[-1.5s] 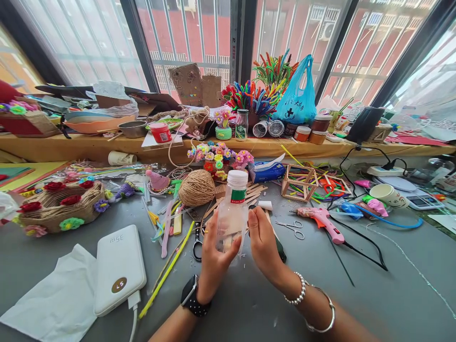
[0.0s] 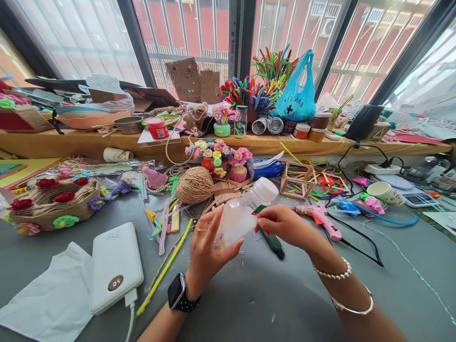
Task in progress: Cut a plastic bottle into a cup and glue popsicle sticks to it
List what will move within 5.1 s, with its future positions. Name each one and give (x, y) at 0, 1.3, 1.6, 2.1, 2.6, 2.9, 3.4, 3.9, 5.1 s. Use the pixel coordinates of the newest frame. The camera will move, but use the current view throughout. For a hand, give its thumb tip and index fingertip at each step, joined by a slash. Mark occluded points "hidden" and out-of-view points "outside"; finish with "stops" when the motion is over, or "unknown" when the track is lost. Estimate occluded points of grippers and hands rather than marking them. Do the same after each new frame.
clear plastic bottle with white cap: (242, 215) (234, 211) (232, 214) (220, 210) (224, 216) (216, 212) (224, 212) (227, 209) (228, 217)
printed bottle label with white backing: hidden hidden hidden hidden hidden (229, 222) hidden hidden (241, 230)
left hand: (238, 238)/(223, 208) (235, 234)/(217, 204) (235, 233)/(221, 208) (228, 227)/(214, 209) (230, 231)/(222, 216) (217, 224)/(212, 205) (232, 228)/(218, 209) (231, 229)/(215, 207) (227, 228)/(221, 207)
right hand: (260, 222)/(258, 236) (253, 219)/(254, 233) (249, 215)/(249, 229) (236, 202)/(235, 217) (239, 209)/(245, 223) (239, 205)/(243, 224) (239, 204)/(242, 217) (244, 206)/(241, 218) (243, 205)/(248, 222)

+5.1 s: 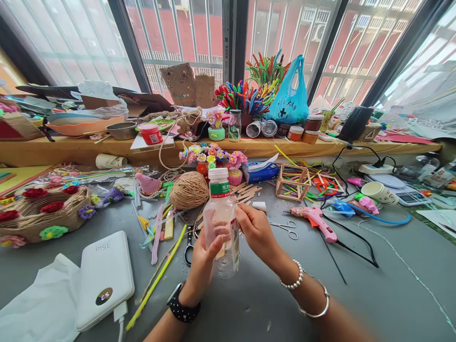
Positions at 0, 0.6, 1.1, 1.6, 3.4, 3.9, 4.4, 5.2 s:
clear plastic bottle with white cap: (222, 223) (228, 218) (221, 222) (215, 232) hidden (224, 204) (220, 203) (226, 198)
printed bottle label with white backing: (234, 236) (233, 241) (231, 247) (228, 259) (241, 222) (237, 218) (236, 216) (241, 203)
left hand: (220, 234)/(215, 212) (230, 241)/(219, 214) (214, 240)/(223, 217) (202, 234)/(222, 214) unknown
right hand: (236, 210)/(241, 228) (237, 227)/(244, 240) (227, 228)/(233, 247) (219, 235)/(226, 255) (240, 199)/(242, 213) (239, 192)/(243, 205) (237, 193)/(242, 206) (231, 161)/(245, 165)

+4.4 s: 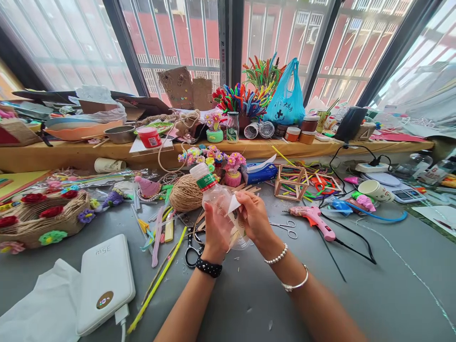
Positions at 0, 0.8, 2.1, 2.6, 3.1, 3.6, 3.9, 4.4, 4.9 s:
clear plastic bottle with white cap: (219, 204) (226, 199) (225, 217) (226, 218) (215, 209) (209, 207) stops
printed bottle label with white backing: (236, 217) (241, 203) (237, 241) (239, 237) (233, 212) (228, 219) (226, 228) (229, 223) (227, 223)
left hand: (207, 202)/(227, 195) (234, 209)/(217, 193) (210, 218)/(234, 214) (216, 218)/(235, 214) (214, 207)/(220, 201) (199, 203)/(218, 194) (193, 200)/(222, 194) (195, 200)/(218, 198) (192, 201)/(217, 197)
right hand: (237, 193)/(241, 206) (230, 162)/(243, 166) (217, 168)/(226, 179) (218, 172)/(233, 174) (232, 156)/(244, 179) (225, 199)/(233, 213) (230, 202)/(230, 215) (233, 199)/(232, 207) (233, 199)/(233, 209)

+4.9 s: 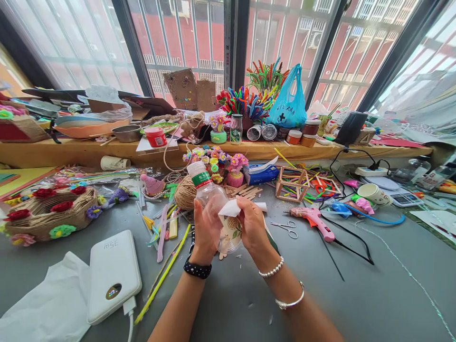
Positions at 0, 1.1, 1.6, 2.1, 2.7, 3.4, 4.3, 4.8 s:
clear plastic bottle with white cap: (212, 203) (221, 197) (217, 195) (219, 188) (204, 153) (205, 195) (201, 201) (218, 220)
printed bottle label with white backing: (231, 220) (229, 212) (226, 225) (229, 242) (247, 290) (258, 199) (261, 205) (259, 205)
ball of jute twine: (188, 193) (188, 193) (188, 193) (188, 193) (175, 182) stops
left hand: (198, 198)/(221, 196) (229, 196)/(223, 190) (225, 189)/(222, 183) (220, 179)/(217, 175) (208, 151)/(202, 148) (200, 196)/(204, 184) (179, 195)/(205, 190) (217, 200)/(219, 204)
right hand: (237, 197)/(237, 207) (233, 208)/(232, 224) (233, 234)/(235, 252) (235, 268)/(236, 289) (252, 309)/(245, 328) (266, 208)/(255, 202) (260, 203)/(261, 207) (265, 209)/(259, 205)

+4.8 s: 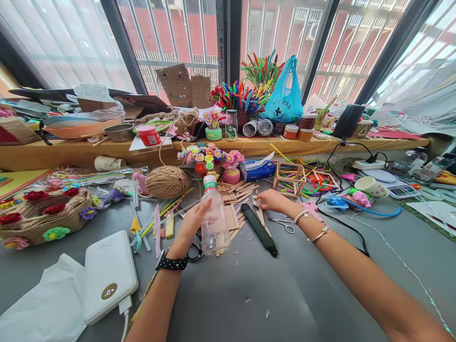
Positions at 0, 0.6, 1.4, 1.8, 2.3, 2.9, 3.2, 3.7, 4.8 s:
clear plastic bottle with white cap: (213, 218) (221, 226) (226, 229) (226, 229) (226, 229) (226, 229) (226, 229) (226, 229) (230, 193)
printed bottle label with white backing: (256, 201) (255, 199) (245, 194) (238, 209) (232, 208) (136, 202) (105, 224) hidden (92, 236)
curled white label scrap: (256, 202) (256, 199) (245, 195) (240, 210) (234, 209) (142, 201) (109, 221) hidden (98, 232)
wooden popsicle stick: hidden hidden hidden hidden hidden hidden (258, 207) (250, 216) (237, 213)
left hand: (212, 199)/(215, 202) (225, 207)/(220, 204) (226, 204)/(225, 197) (228, 205)/(225, 202) (225, 201)/(223, 199) (120, 205)/(115, 202) (88, 224)/(83, 227) unknown
right hand: (261, 206)/(256, 202) (261, 206)/(257, 206) (250, 204)/(245, 196) (236, 221)/(231, 210) (238, 218)/(230, 201) (246, 212)/(241, 203) (253, 207)/(249, 200) (251, 201)/(248, 193) (243, 191)/(243, 185)

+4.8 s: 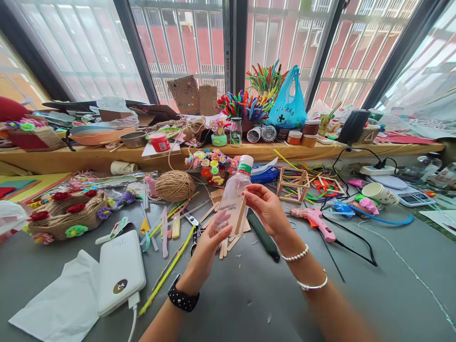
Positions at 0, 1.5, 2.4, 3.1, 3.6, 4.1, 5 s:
clear plastic bottle with white cap: (234, 197) (237, 192) (229, 192) (222, 189) (225, 189) stops
left hand: (232, 223)/(229, 208) (242, 232)/(227, 206) (244, 230)/(218, 205) (239, 230)/(212, 204) stops
right hand: (246, 195)/(247, 189) (244, 199)/(243, 195) (240, 202)/(243, 193) (234, 207)/(238, 209) (236, 209)/(241, 211) stops

